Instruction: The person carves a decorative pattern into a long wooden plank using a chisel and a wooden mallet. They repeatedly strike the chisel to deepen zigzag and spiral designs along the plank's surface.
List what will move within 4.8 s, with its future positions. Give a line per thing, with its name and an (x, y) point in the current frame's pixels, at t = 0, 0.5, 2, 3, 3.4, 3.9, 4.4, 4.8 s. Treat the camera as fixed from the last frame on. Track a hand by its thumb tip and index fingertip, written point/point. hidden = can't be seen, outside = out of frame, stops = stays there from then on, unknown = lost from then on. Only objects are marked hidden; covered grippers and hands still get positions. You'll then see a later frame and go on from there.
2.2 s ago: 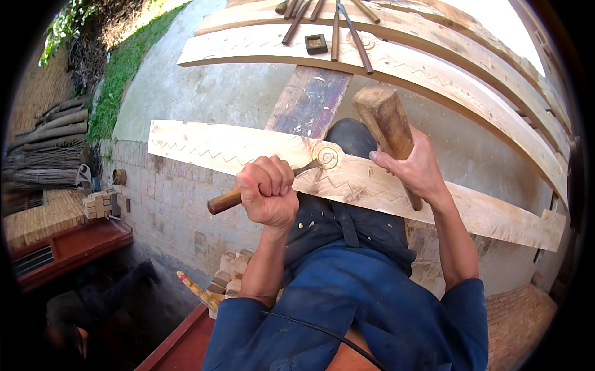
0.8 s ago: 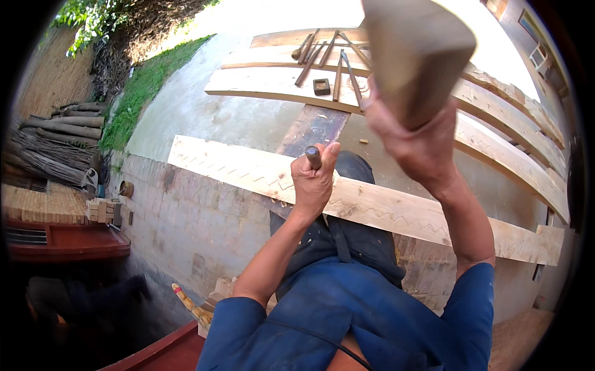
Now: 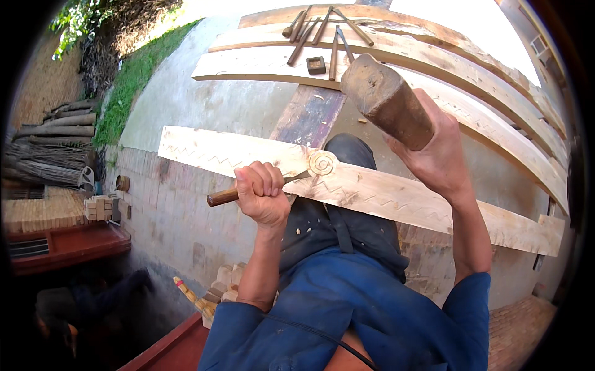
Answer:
wooden mallet: (390, 105) (366, 125) (391, 59) (423, 178) (423, 177) (424, 176) (442, 155) (424, 141)
wood-handled chisel with flared blade: (256, 188) (261, 179) (257, 163) (319, 196) (341, 208) (345, 208) (340, 180) (343, 171)
left hand: (230, 170)/(257, 193) (231, 162)/(259, 185) (265, 136)/(277, 168) unknown
right hand: (386, 138)/(391, 98) (371, 152)/(373, 120) (375, 109)/(389, 85) (411, 181)/(412, 186) (411, 180)/(412, 186) (411, 181)/(412, 186) (426, 173)/(440, 159) (422, 150)/(444, 103)

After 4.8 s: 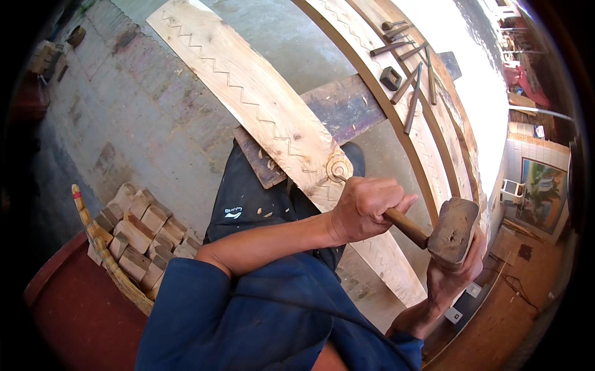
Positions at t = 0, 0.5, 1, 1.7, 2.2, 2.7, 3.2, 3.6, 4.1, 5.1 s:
wooden mallet: (452, 237) (496, 305) (447, 261) (417, 238) (435, 243) (502, 266) (407, 238) (374, 236) (366, 234) (364, 236)
wood-handled chisel with flared blade: (381, 210) (382, 207) (358, 238) (374, 231) (396, 216) (411, 196) (362, 254) (365, 258) (428, 115) (411, 66)
left hand: (412, 195)/(384, 204) (414, 196)/(385, 204) (387, 257)/(352, 242) (395, 257)/(367, 242) (415, 225)/(389, 221) (426, 193)/(402, 197) (375, 281)/(360, 269) (356, 272)/(366, 264) (382, 105)/(403, 107) (389, 60)/(394, 61)
right hand: (445, 241)/(482, 232) (484, 278)/(508, 274) (419, 249)/(436, 246) (390, 238)/(398, 238) (413, 241)/(429, 238) (482, 249)/(494, 244) (391, 243)/(410, 241) (357, 245)/(391, 232) (352, 239)/(384, 229) (351, 240)/(381, 233)

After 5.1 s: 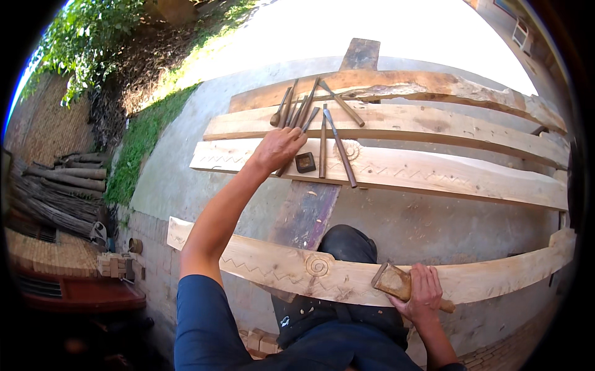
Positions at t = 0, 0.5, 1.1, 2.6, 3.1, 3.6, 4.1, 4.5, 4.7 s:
narrow chisel with long brown handle: (323, 147) (323, 147) (323, 147) (323, 147) (321, 137) (277, 146) (269, 140) (271, 135) (289, 155)
left hand: (298, 144)/(300, 140) (351, 149)/(345, 145) (332, 145)/(326, 143) (298, 135)/(293, 137) (326, 142)/(319, 146) (269, 143)/(275, 123) (278, 140)/(280, 137) (281, 133)/(285, 134) (305, 157)/(296, 150)

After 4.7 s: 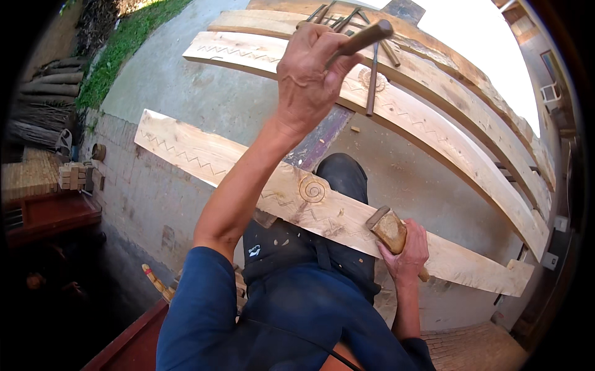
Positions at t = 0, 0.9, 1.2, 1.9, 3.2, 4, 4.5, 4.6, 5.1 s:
wooden mallet: (391, 233) (420, 235) (419, 235) (413, 243) (467, 226) (389, 148) (239, 114) (219, 121) (159, 154)
narrow chisel with long brown handle: (344, 48) (366, 225) (363, 224) (362, 219) (357, 213) (231, 175) (227, 178) (226, 178) (222, 183)
left hand: (359, 59)/(351, 48) (399, 225)/(371, 226) (394, 220)/(367, 226) (393, 216)/(365, 219) (385, 211)/(375, 204) (286, 177)/(278, 170) (292, 178)/(284, 173) stops
right hand: (382, 243)/(407, 222) (416, 238)/(408, 229) (415, 240)/(406, 228) (423, 245)/(410, 224) (452, 221)/(480, 199) (362, 181)/(377, 157) (266, 134)/(258, 106) (253, 132)/(245, 112) (176, 128)/(171, 125)

